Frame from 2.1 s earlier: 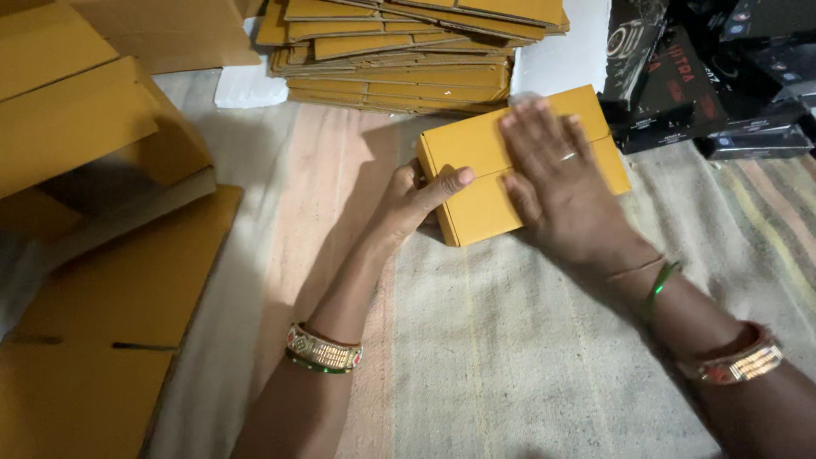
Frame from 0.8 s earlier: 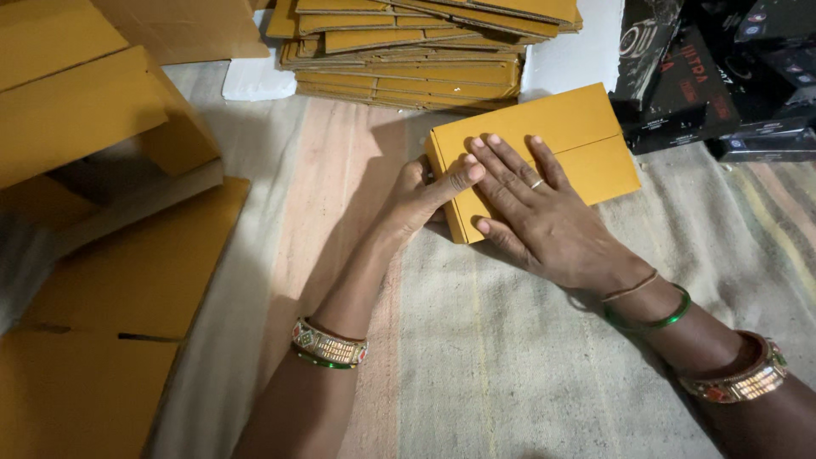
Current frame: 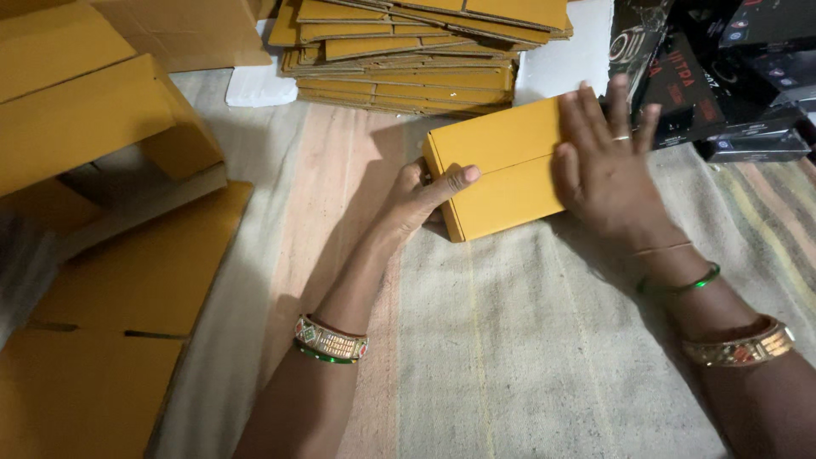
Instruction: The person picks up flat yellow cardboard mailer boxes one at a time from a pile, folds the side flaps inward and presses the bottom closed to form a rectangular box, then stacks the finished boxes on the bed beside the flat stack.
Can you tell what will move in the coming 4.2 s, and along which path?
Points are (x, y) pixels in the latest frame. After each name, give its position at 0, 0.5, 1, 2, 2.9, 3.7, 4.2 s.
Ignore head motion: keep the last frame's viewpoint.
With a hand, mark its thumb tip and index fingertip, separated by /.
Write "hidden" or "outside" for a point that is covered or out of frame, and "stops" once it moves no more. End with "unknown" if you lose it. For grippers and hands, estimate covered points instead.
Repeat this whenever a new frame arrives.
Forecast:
yellow cardboard mailer box: (530, 163) (526, 166) (538, 167) (565, 181) (523, 171) (527, 164) (529, 174)
left hand: (474, 172)/(463, 160) (475, 174)/(461, 156) (497, 192)/(482, 148) (524, 234)/(499, 166) (587, 203)/(624, 77) (554, 230)/(543, 102) (528, 229)/(495, 110)
right hand: (558, 154)/(569, 99) (490, 204)/(493, 132) (625, 112)/(642, 56) (696, 90)/(667, 80) (638, 76)/(582, 84) (631, 78)/(591, 89) (621, 88)/(589, 98)

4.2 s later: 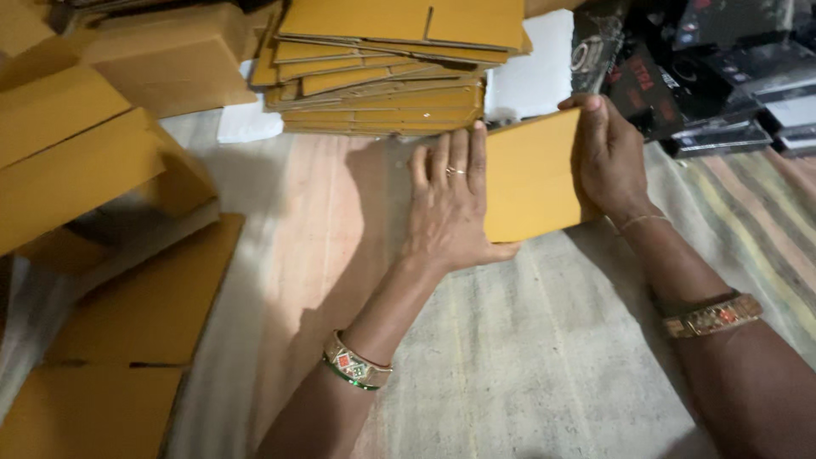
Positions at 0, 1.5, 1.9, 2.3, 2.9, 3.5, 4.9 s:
yellow cardboard mailer box: (513, 182) (514, 187) (511, 203) (500, 217) (500, 224) (489, 223) (500, 216)
left hand: (518, 236)/(472, 125) (488, 199)/(440, 155) (475, 218)/(459, 191) (463, 229)/(452, 206) (463, 236)/(451, 219) (449, 232)/(446, 216) (448, 220)/(445, 208)
right hand: (591, 94)/(564, 105) (604, 96)/(576, 107) (603, 117)/(569, 129) (584, 142)/(556, 149) (585, 151)/(556, 156) (503, 210)/(516, 158) (458, 260)/(452, 200)

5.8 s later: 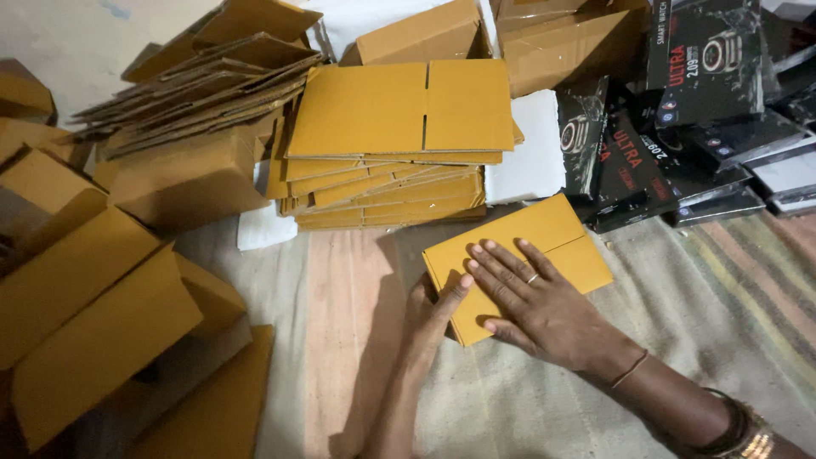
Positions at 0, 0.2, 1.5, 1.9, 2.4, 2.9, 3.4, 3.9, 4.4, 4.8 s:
yellow cardboard mailer box: (518, 269) (518, 269) (513, 265) (518, 262) (512, 266) (507, 262) (484, 254) (474, 249) (485, 245) (487, 244)
left hand: (469, 280)/(460, 265) (468, 276)/(461, 264) (466, 269)/(459, 264) (468, 269)/(464, 260) (465, 274)/(457, 266) (472, 271)/(454, 245) (550, 302)/(476, 197) (554, 290)/(517, 181) (508, 301)/(430, 204) (455, 238)/(366, 204)
right hand: (484, 323)/(475, 257) (500, 292)/(501, 229) (542, 246)/(553, 196) (492, 308)/(481, 251) (523, 268)/(515, 216) (561, 214)/(558, 175) (544, 195)/(528, 183) (533, 195)/(525, 175) (536, 189)/(523, 176) (537, 180)/(517, 169)

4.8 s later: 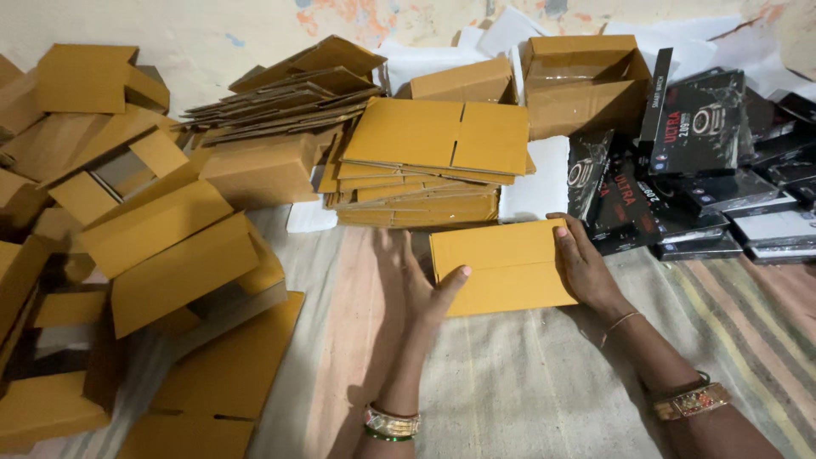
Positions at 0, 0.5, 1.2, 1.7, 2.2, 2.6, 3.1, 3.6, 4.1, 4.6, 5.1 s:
yellow cardboard mailer box: (437, 136) (437, 136) (437, 136) (456, 148) (508, 240) (537, 265) (540, 273) (532, 277) (531, 277) (534, 281) (532, 285)
left hand: (475, 256)/(401, 218) (176, 305)/(262, 206) (407, 268)/(397, 247) (408, 257)/(400, 246) (428, 269)/(418, 256) (487, 316)/(462, 265) (486, 310)/(457, 252) (473, 309)/(483, 296) (460, 300)/(474, 301) (445, 293)/(471, 292) (452, 277)/(443, 245)
right hand: (553, 217)/(537, 207) (568, 222)/(551, 211) (546, 183)/(540, 189) (536, 166)/(536, 166) (600, 232)/(593, 213) (634, 229)/(594, 225) (624, 234)/(594, 235) (557, 265)/(559, 235) (590, 231)/(588, 218) (612, 219)/(593, 227) (616, 236)/(590, 260)

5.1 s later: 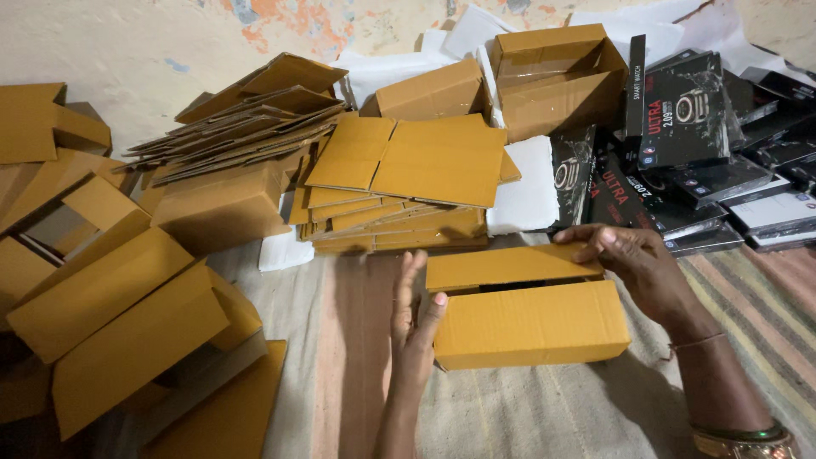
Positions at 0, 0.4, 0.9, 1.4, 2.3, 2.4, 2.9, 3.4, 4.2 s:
left hand: (440, 296)/(427, 262) (446, 299)/(447, 286) (467, 301)/(448, 260) (462, 278)/(433, 241) (485, 285)/(440, 243) (472, 275)/(437, 235) (500, 294)/(487, 251) (474, 261)/(433, 232) (495, 281)/(456, 242)
right hand: (603, 234)/(579, 260) (571, 282)/(577, 276) (490, 310)/(479, 261) (548, 263)/(551, 217) (537, 266)/(536, 219) (553, 255)/(560, 212) (507, 291)/(499, 242) (566, 256)/(571, 215) (541, 280)/(536, 231)

